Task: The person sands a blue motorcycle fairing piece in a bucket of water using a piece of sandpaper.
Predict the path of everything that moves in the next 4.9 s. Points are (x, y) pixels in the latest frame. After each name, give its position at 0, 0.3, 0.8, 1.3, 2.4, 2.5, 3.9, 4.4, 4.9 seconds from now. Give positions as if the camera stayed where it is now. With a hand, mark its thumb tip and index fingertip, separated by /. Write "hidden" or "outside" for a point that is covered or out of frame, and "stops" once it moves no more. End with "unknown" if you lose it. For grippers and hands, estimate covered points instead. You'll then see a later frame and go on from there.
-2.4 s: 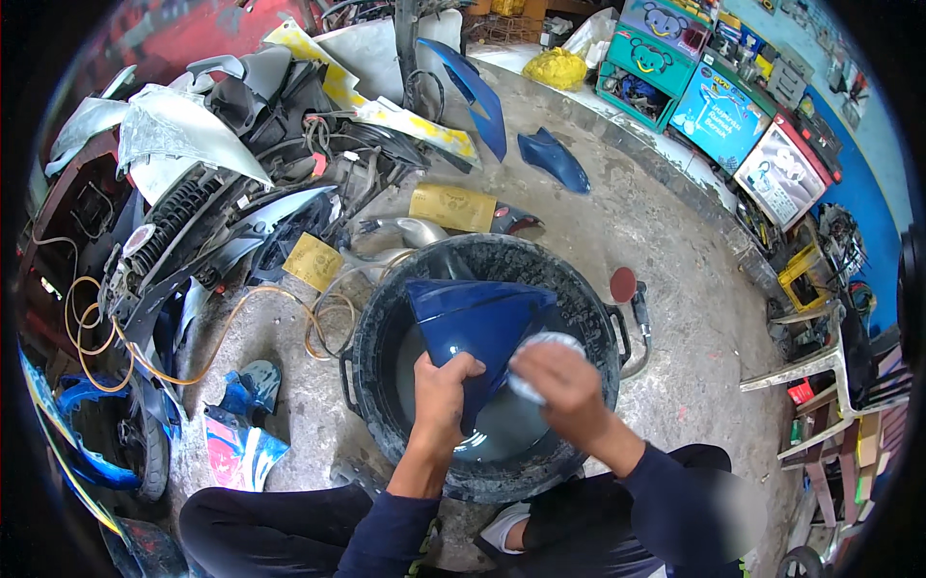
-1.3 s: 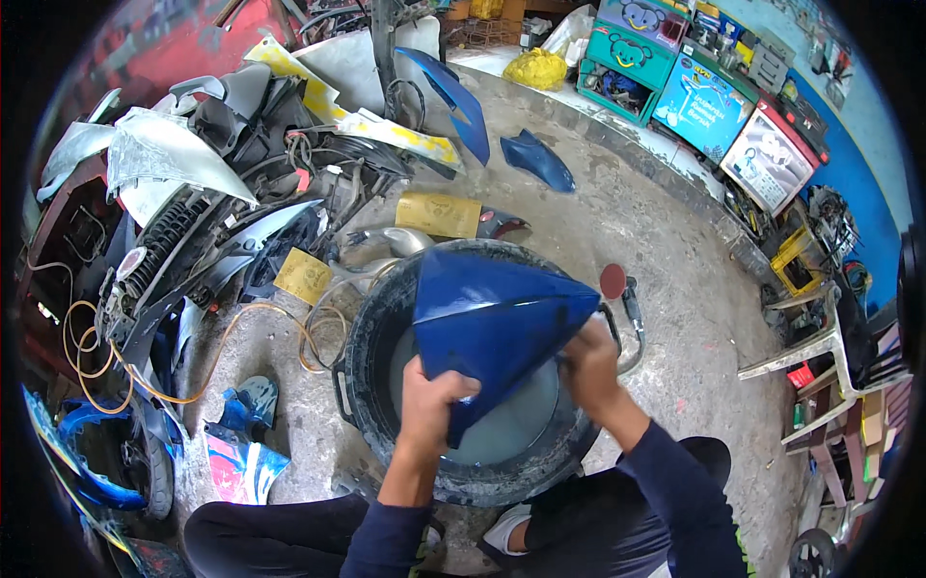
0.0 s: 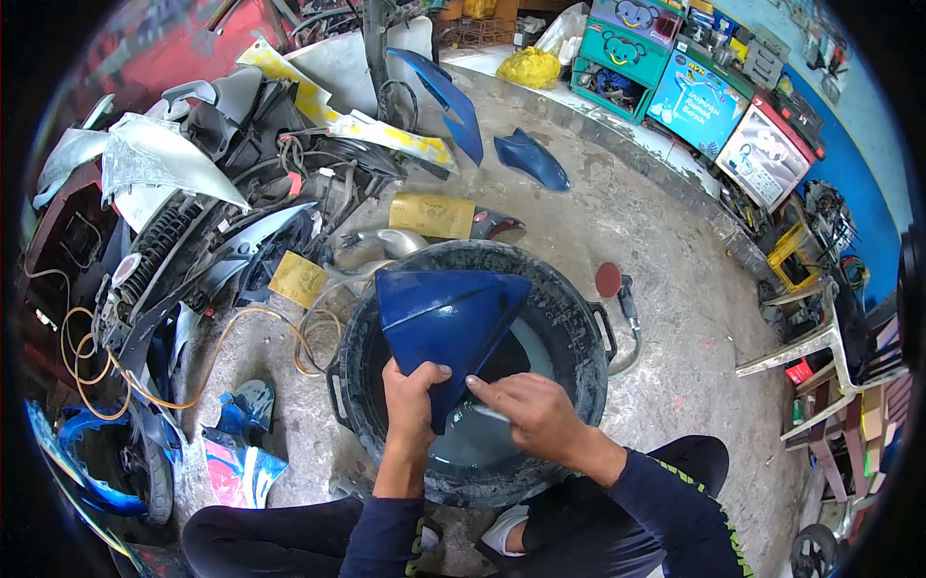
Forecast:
blue triangular fairing piece: (447, 324) (429, 333) (428, 350) (432, 352) (436, 358) (435, 348) (419, 354) (430, 334) (426, 341)
red and white sandpaper disc: (493, 410) (510, 396) (492, 374) (529, 413) (501, 358) (501, 350) (483, 355) (495, 334) (485, 340)
left hand: (443, 369)/(441, 351) (449, 374)/(439, 356) (451, 393)/(448, 384) (450, 394)/(445, 385) (460, 388)/(458, 377) (458, 381)/(457, 372) (423, 381)/(426, 371) (427, 357)/(433, 349) (425, 351)/(434, 347)
right hand: (505, 408)/(472, 379) (507, 397)/(493, 379) (493, 369)/(486, 354) (522, 410)/(517, 399) (500, 363)/(486, 342) (500, 357)/(485, 340) (501, 374)/(469, 347) (510, 353)/(481, 330) (512, 354)/(475, 335)

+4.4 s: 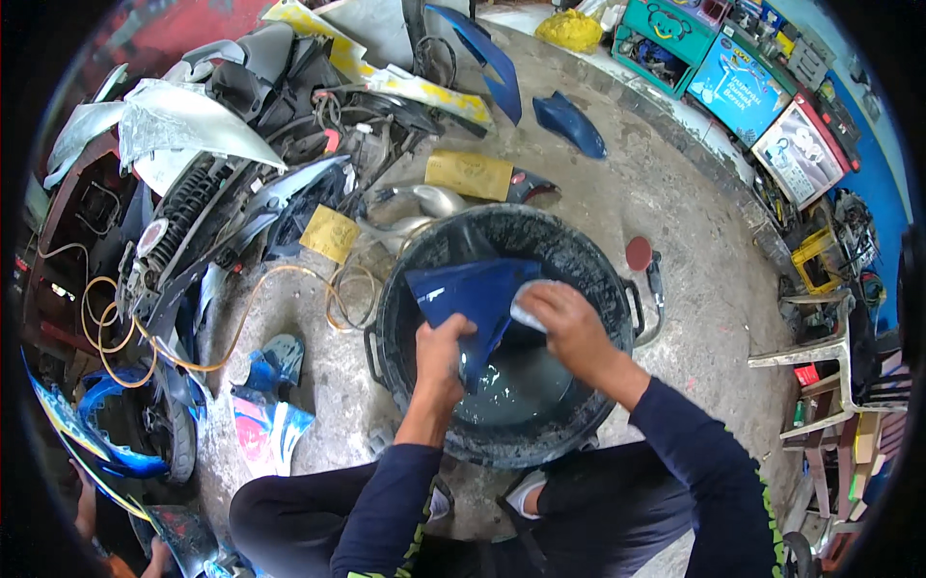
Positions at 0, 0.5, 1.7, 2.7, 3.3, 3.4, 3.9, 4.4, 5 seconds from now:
blue triangular fairing piece: (472, 301) (468, 308) (486, 317) (479, 289) (462, 296) stops
red and white sandpaper disc: (534, 305) (525, 311) (568, 301) (552, 290) (531, 323) (531, 318) (529, 338) (530, 330) (540, 317)
left hand: (468, 323)/(473, 315) (467, 317)/(474, 313) (487, 329)/(485, 319) (478, 301)/(482, 295) (457, 303)/(465, 298) (453, 309)/(458, 301) (459, 311)/(465, 305) stops
right hand: (547, 324)/(522, 300) (549, 325)/(516, 305) (579, 320)/(554, 302) (556, 317)/(529, 287) (533, 342)/(499, 316) (529, 342)/(504, 309) (541, 349)/(502, 327) (532, 350)/(501, 325) (535, 338)/(509, 308)

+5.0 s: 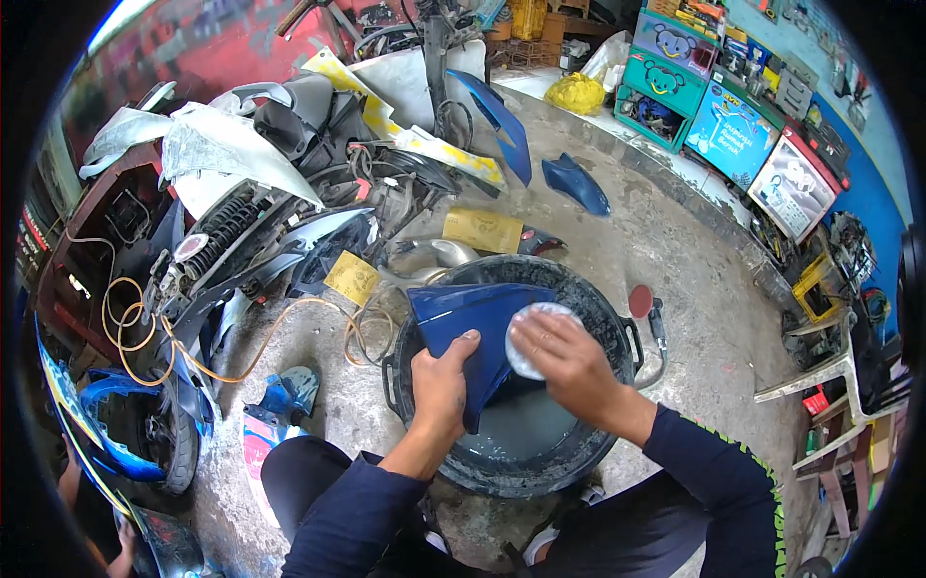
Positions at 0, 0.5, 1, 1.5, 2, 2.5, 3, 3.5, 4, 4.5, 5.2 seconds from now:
blue triangular fairing piece: (473, 324) (471, 324) (474, 321) (478, 316) (483, 328) (484, 335) (489, 341) (490, 341) (493, 331) (498, 327) (504, 331)
red and white sandpaper disc: (543, 340) (535, 347) (533, 349) (547, 328) (552, 318) (552, 321) (540, 332) (537, 344) (527, 365) (535, 364) (526, 367)
left hand: (473, 334)/(479, 334) (471, 334)/(477, 333) (473, 338)/(477, 334) (467, 327)/(477, 327) (439, 318)/(484, 332) (427, 329)/(479, 330) (433, 330)/(488, 331) (454, 331)/(485, 333) (459, 327)/(505, 362) (458, 322)/(484, 325) (466, 317)/(492, 350)
right hand: (538, 359)/(515, 331) (532, 367)/(506, 341) (535, 369)/(509, 342) (547, 357)/(523, 324) (556, 346)/(527, 313) (549, 340)/(532, 302) (533, 355)/(513, 319) (526, 369)/(508, 330) (520, 392)/(496, 356) (531, 387)/(510, 348) (520, 394)/(499, 357)

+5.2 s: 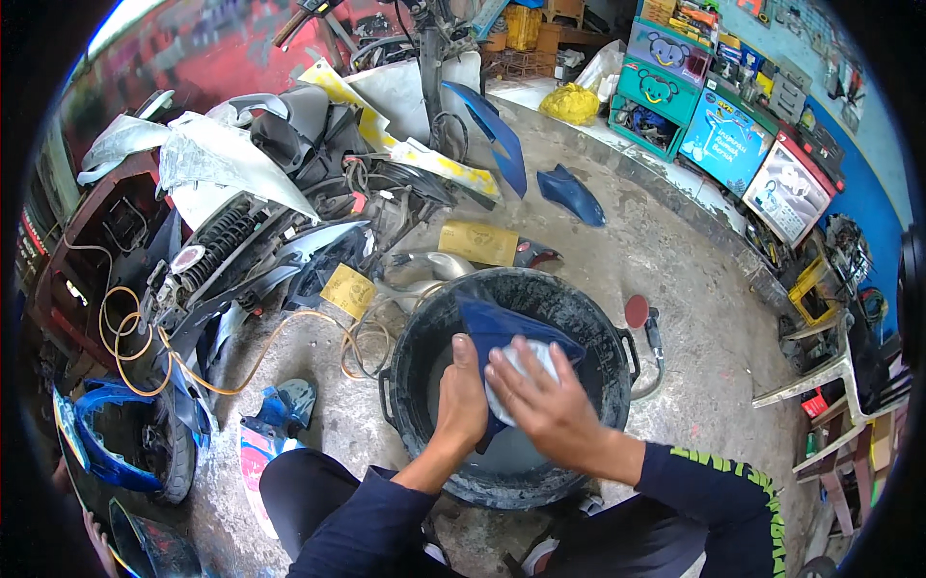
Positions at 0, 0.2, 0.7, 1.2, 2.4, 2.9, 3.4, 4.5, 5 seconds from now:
blue triangular fairing piece: (499, 344) (501, 344) (496, 346) (489, 350) (504, 352) (493, 348) (485, 336) (472, 333) (467, 358)
red and white sandpaper disc: (522, 380) (522, 386) (519, 384) (524, 377) (566, 332) (561, 343) (557, 364) (528, 407) (529, 421)
left hand: (461, 331)/(487, 364) (456, 334)/(495, 365) (454, 336)/(464, 341) (448, 338)/(498, 364) (465, 344)/(488, 346) (474, 351)/(487, 352) (462, 347)/(472, 346) (466, 348)/(462, 338) (468, 370)/(463, 362)
right hand: (516, 407)/(495, 371) (514, 414)/(491, 377) (516, 410)/(489, 372) (516, 408)/(493, 372) (581, 356)/(554, 308) (585, 357)/(556, 320) (574, 367)/(556, 307) (528, 407)/(520, 402) (525, 422)/(519, 425)

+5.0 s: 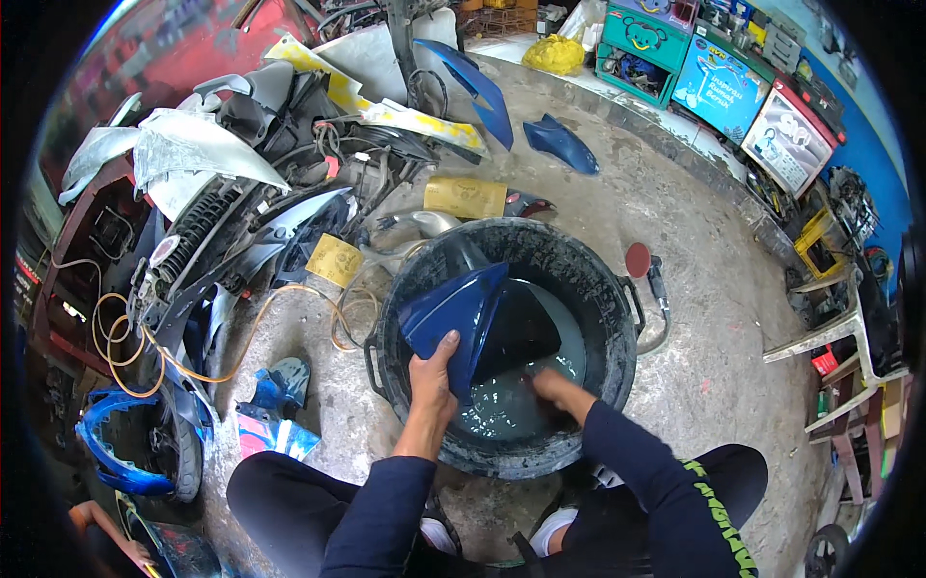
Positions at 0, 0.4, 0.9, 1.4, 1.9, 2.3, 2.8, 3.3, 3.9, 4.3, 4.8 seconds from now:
blue triangular fairing piece: (456, 318) (480, 327) (482, 330) (477, 323) (476, 321) (473, 320) (474, 322) (478, 318) (478, 316) (490, 338) (473, 322)
red and white sandpaper disc: (532, 381) (537, 320) (559, 325) (559, 333) (556, 338) (562, 322) (554, 339) (574, 314) (578, 290) (559, 307) (544, 308)
left hand: (457, 331)/(453, 323) (475, 342)/(476, 329) (476, 350)/(476, 338) (475, 346)/(471, 331) (478, 349)/(475, 336) (475, 345)/(472, 335) (477, 346)/(472, 332) (479, 346)/(476, 335) (476, 345)/(473, 332) (458, 343)/(479, 330) (441, 356)/(473, 318)
right hand: (528, 384)/(523, 387) (559, 327)/(530, 308) (573, 334)/(549, 322) (554, 352)/(537, 335) (554, 356)/(533, 349) (561, 339)/(543, 332) (554, 356)/(531, 352) (569, 330)/(553, 322) (595, 304)/(570, 286) (574, 322)/(547, 293) (554, 322)/(545, 294)

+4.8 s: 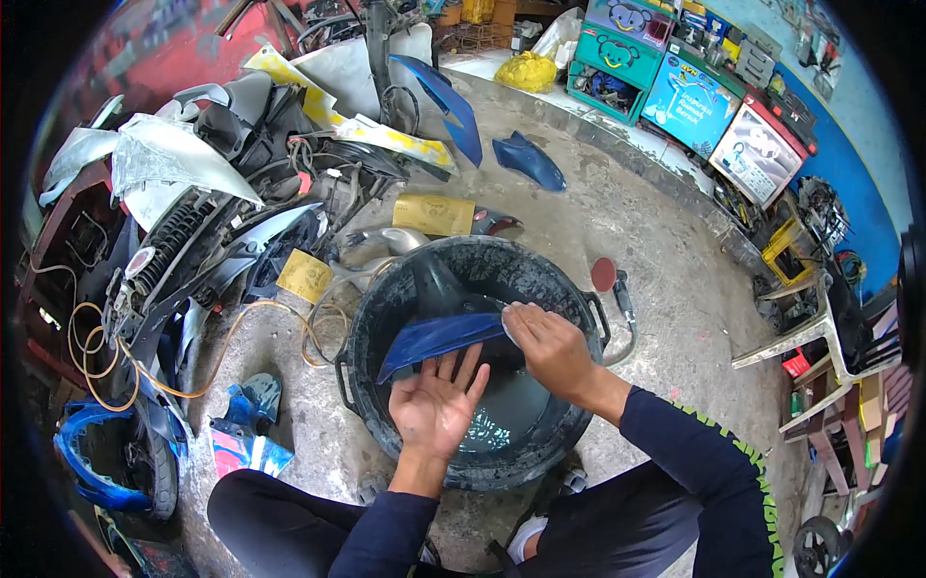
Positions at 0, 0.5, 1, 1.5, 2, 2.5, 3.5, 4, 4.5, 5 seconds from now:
blue triangular fairing piece: (441, 338) (423, 358) (406, 344) (412, 342) (414, 343) (414, 341) (410, 341) (411, 345) (414, 344) (415, 334)
red and white sandpaper disc: (511, 324) (502, 343) (496, 365) (497, 374) (490, 384) (495, 373) (511, 367) (518, 363) (505, 376) (483, 399)
left hand: (411, 371)/(442, 334) (442, 350)/(462, 343) (426, 358)/(464, 333) (424, 360)/(474, 339) (428, 364)/(479, 348) (432, 358)/(482, 336) (441, 359)/(473, 335) (447, 364)/(484, 346) (436, 351)/(469, 341) (436, 342)/(444, 342)
right hand: (521, 338)/(511, 311) (504, 368)/(483, 345) (508, 381)/(479, 359) (489, 391)/(477, 367) (488, 395)/(474, 374) (499, 383)/(477, 368) (522, 375)/(502, 343) (518, 367)/(506, 345) (506, 379)/(492, 364) (477, 419)/(472, 393)

